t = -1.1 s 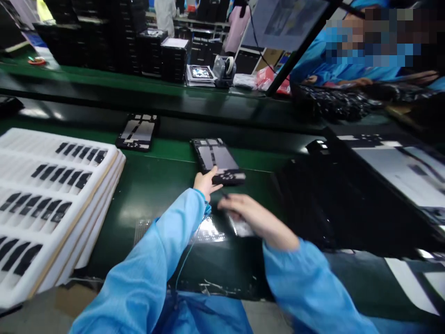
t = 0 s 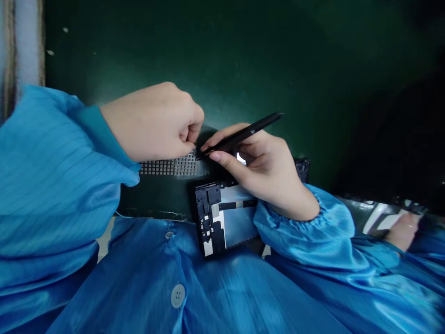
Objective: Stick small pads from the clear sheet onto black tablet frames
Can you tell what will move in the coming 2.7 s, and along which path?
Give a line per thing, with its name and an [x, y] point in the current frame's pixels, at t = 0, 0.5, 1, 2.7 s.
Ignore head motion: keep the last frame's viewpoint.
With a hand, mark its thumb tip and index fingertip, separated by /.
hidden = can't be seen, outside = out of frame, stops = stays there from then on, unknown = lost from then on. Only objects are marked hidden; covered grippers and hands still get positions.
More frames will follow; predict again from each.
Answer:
black tweezers: [242, 135] [292, 193] [297, 202] [287, 142]
left hand: [183, 143]/[181, 146] [207, 136]/[179, 143] [203, 142]/[176, 140] [196, 147]/[180, 137]
right hand: [206, 154]/[204, 147] [257, 189]/[268, 180] [242, 190]/[252, 178] [229, 168]/[234, 161]

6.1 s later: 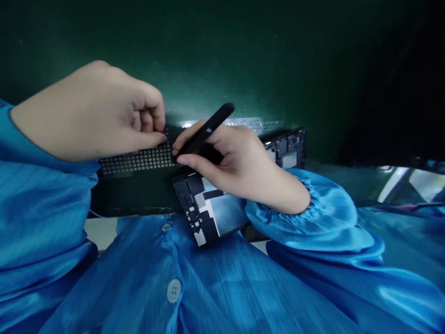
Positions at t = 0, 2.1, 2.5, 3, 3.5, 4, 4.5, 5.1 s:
black tablet frame: hidden outside outside outside [325, 0] [268, 194] [229, 192] [229, 192]
black tweezers: [205, 132] outside hidden hidden hidden hidden [195, 87] [245, 77]
left hand: [161, 136]/[146, 127] outside [131, 12]/outside unknown
right hand: [180, 157]/[176, 153] outside unknown

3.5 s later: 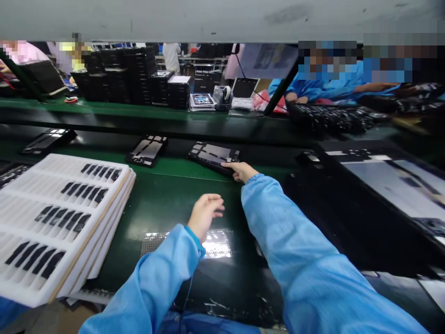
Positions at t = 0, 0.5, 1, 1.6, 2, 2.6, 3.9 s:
black tablet frame: [230, 197] [237, 286] [213, 284] stops
black tweezers: [226, 202] [288, 277] [186, 222] [193, 222] [211, 268] [187, 223] [209, 246]
left hand: [222, 192]/[221, 193] [215, 249]/[215, 246] [170, 235]/[170, 237] [175, 227]/[169, 233] [171, 226]/[170, 227] [178, 230]/[169, 235] [173, 239]/[171, 231]

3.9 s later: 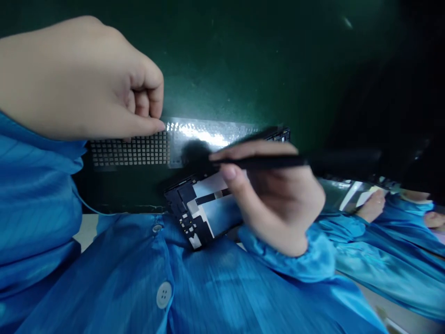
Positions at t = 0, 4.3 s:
black tablet frame: [226, 193] [244, 184]
black tweezers: [289, 161] [342, 206]
left hand: [154, 126]/[143, 108] [222, 229]/[212, 156]
right hand: [214, 167]/[216, 154] [306, 198]/[311, 197]

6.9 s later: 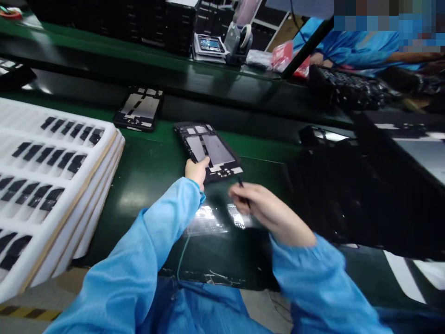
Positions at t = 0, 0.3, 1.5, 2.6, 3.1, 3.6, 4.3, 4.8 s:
black tablet frame: [208, 151] [237, 232] [233, 262] stops
black tweezers: [244, 193] [336, 262] [206, 214] [192, 210] [223, 234] [210, 224] [194, 210] [243, 219]
left hand: [211, 152]/[209, 155] [220, 223]/[215, 221] [172, 215]/[169, 219] [171, 217]/[167, 212] [173, 214]/[168, 212] [172, 209]/[175, 209] [182, 218]/[168, 215] unknown
right hand: [230, 182]/[241, 199] [331, 244]/[312, 268] [190, 224]/[192, 220] [174, 223]/[179, 220] [208, 233]/[210, 231] unknown

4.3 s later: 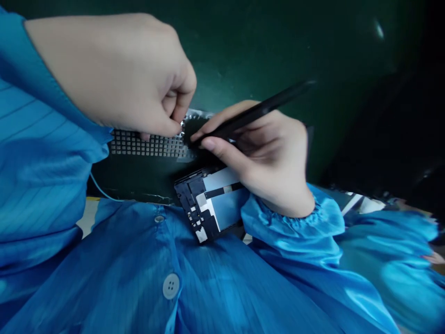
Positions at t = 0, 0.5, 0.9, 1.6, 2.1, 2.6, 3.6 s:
black tweezers: [252, 114] [352, 153] [390, 144] [239, 128] [359, 150] [386, 130] [377, 200]
right hand: [198, 145]/[203, 137] [296, 145]/[303, 142] [286, 143]/[291, 137] [192, 151]/[190, 147] [304, 140]/[311, 140] [267, 141]/[275, 132] [348, 195]/[344, 193]

